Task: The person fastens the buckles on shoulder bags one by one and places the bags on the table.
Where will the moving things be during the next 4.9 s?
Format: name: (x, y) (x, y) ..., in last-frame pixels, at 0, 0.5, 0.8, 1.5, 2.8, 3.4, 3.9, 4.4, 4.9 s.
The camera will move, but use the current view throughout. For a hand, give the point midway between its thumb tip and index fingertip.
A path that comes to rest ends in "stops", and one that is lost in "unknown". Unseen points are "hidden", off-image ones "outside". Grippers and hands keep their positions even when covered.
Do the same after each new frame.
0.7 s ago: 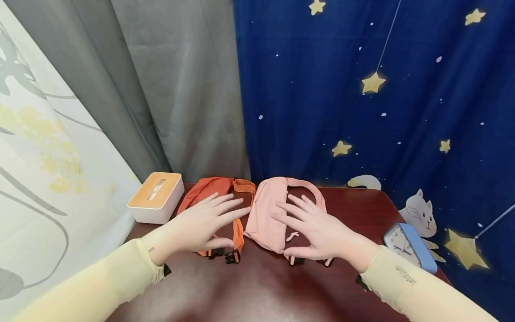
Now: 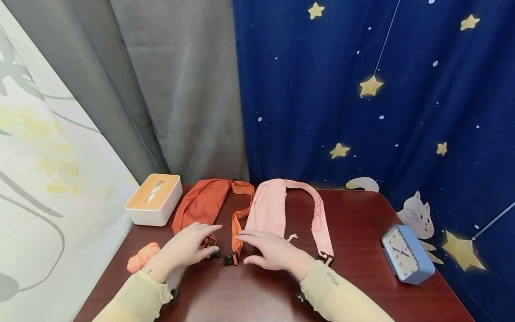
left hand: (214, 239) (209, 250) stops
right hand: (236, 249) (231, 260) (230, 256) (226, 247) (227, 245) (223, 247) (222, 247) stops

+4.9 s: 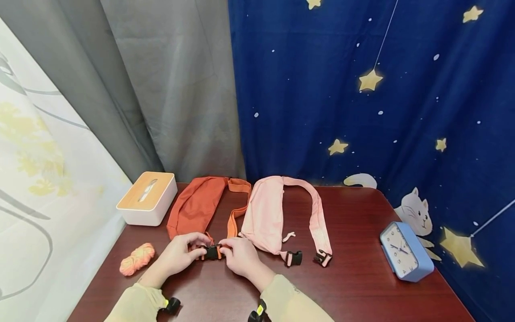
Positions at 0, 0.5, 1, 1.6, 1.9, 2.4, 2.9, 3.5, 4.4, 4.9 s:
left hand: (204, 248) (203, 248) (203, 248) (221, 243) (248, 249) (283, 254) (290, 259) (282, 250) stops
right hand: (215, 247) (213, 247) (212, 247) (241, 245) (290, 237) (317, 256) (316, 257) (306, 245) (300, 245) (297, 247)

